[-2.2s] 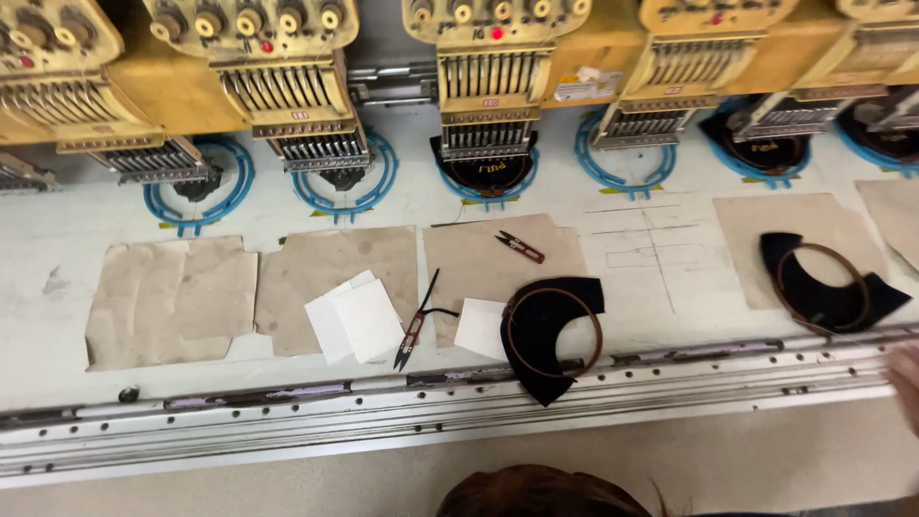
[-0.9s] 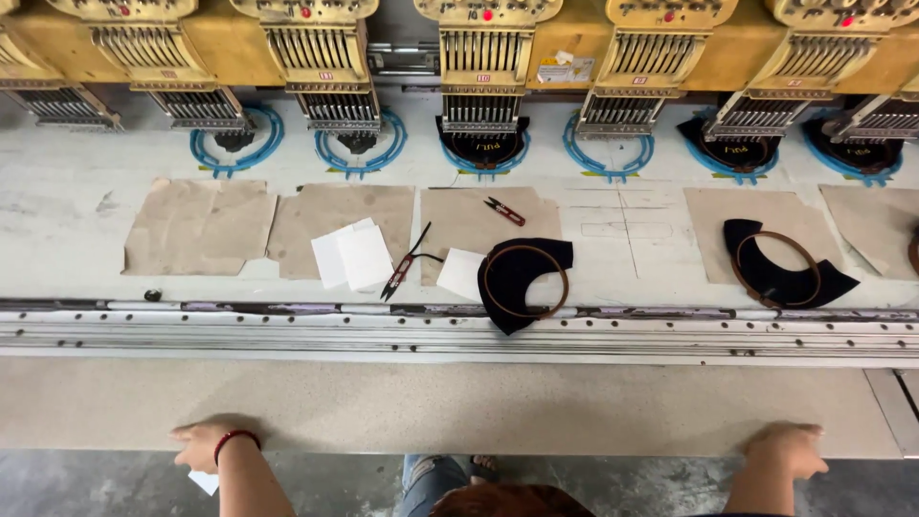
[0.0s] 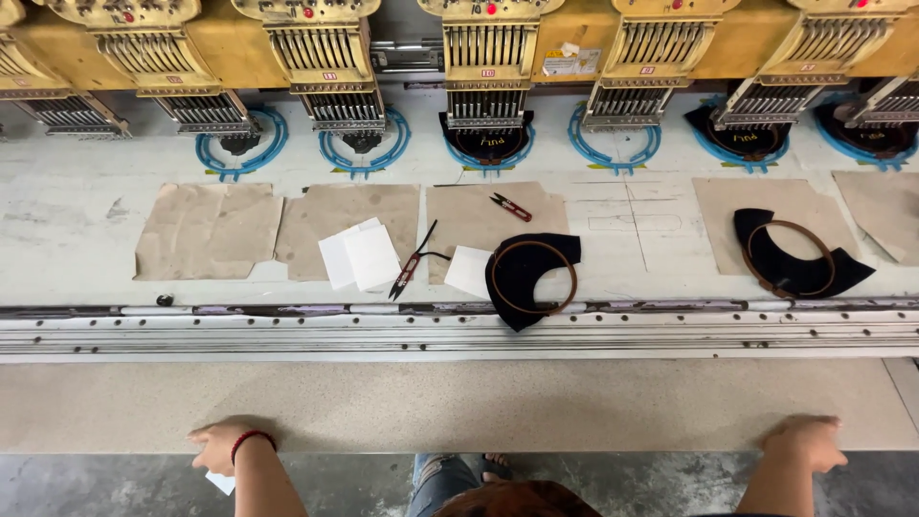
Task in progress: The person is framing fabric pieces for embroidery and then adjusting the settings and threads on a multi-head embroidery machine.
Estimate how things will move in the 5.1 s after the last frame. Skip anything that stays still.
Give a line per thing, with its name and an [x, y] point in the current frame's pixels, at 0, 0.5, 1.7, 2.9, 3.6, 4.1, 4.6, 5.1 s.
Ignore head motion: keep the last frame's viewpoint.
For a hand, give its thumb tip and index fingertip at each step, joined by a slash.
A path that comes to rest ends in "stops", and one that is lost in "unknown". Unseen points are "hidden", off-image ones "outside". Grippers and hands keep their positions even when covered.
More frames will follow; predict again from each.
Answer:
right hand: [785, 440]/[839, 424] [812, 430]/[833, 449] [835, 418]/[832, 460] [765, 439]/[826, 424] [767, 435]/[832, 421] [758, 437]/[824, 420] [824, 422]/[820, 458] [783, 444]/[828, 443]

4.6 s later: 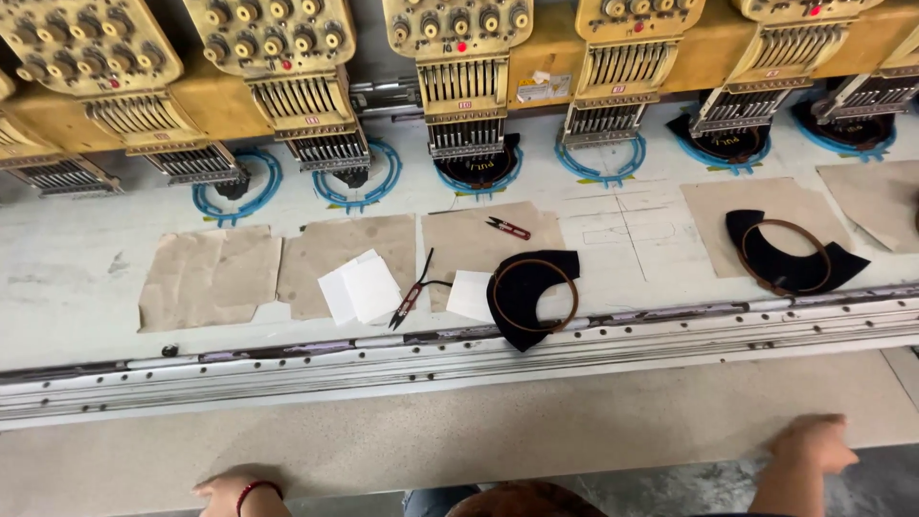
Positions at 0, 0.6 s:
right hand: [844, 418]/[845, 455] [806, 443]/[851, 439]

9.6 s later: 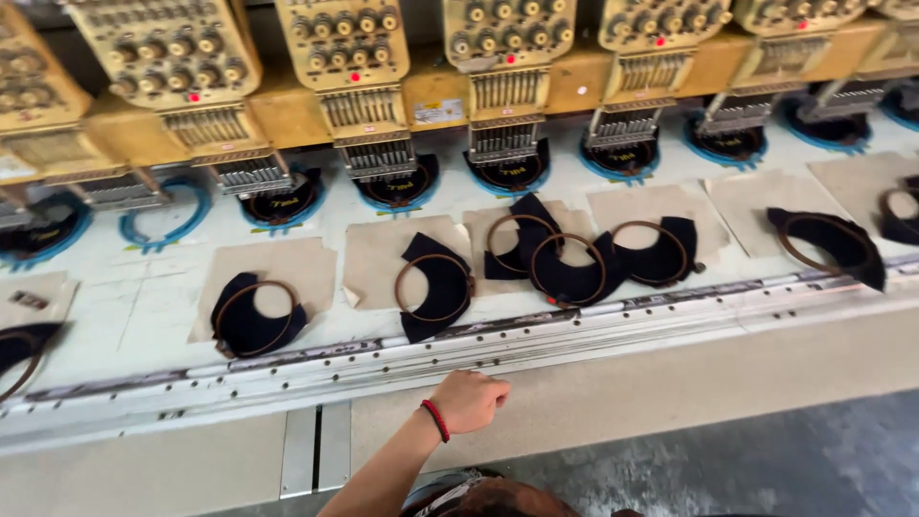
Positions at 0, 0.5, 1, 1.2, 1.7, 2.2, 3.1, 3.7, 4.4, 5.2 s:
left hand: [485, 399]/[493, 409] [515, 411]/[521, 419] [683, 410]/[686, 424] [768, 450]/[791, 480] outside outside outside outside outside outside

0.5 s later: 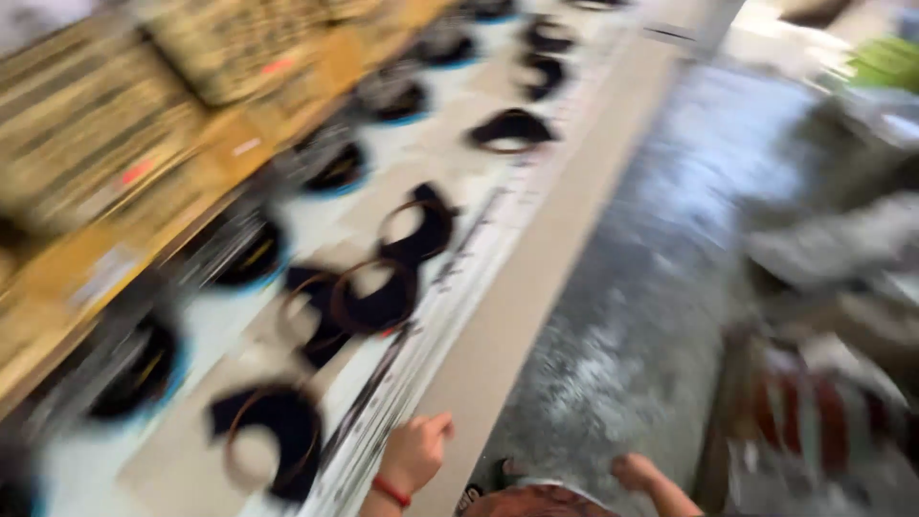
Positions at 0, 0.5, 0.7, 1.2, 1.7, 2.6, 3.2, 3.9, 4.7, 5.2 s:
left hand: [436, 435]/[446, 434] [530, 304]/[539, 310] [586, 279]/[609, 283] [690, 215]/[703, 221] [874, 208]/[875, 217] outside outside outside outside outside
right hand: [604, 462]/[603, 454] [651, 444]/[647, 448] [762, 404]/[759, 408] outside outside outside outside outside outside outside

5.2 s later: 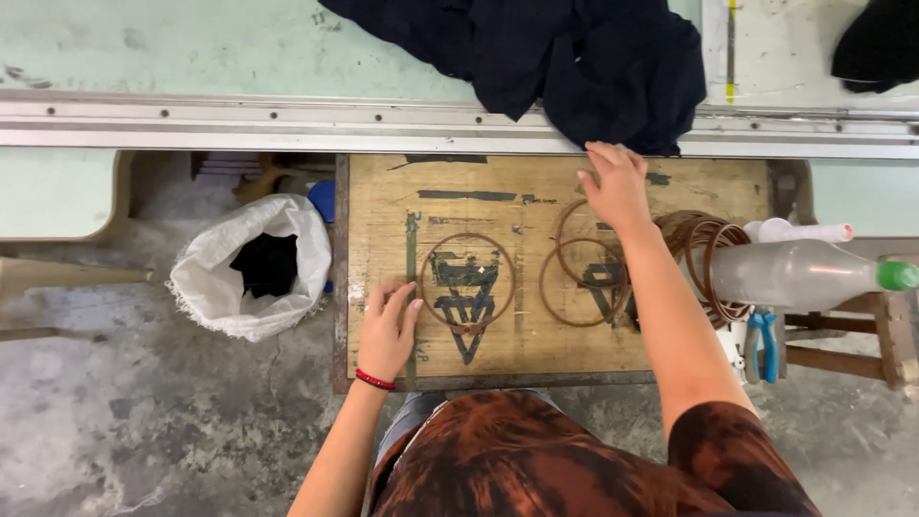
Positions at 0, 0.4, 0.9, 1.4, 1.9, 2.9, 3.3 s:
dark navy curved fabric piece: hidden [498, 332] [481, 309] [466, 302] stops
left hand: [419, 302]/[414, 285] [494, 346]/[490, 309] [454, 322]/[473, 313] [451, 323]/[463, 310] [443, 327]/[463, 308] [449, 328]/[432, 279] [450, 332]/[431, 279]
right hand: [578, 175]/[586, 158] [513, 330]/[503, 325] [526, 314]/[498, 315] [505, 316]/[474, 306] [506, 317]/[474, 307] [488, 335]/[480, 299] [489, 333]/[480, 295]

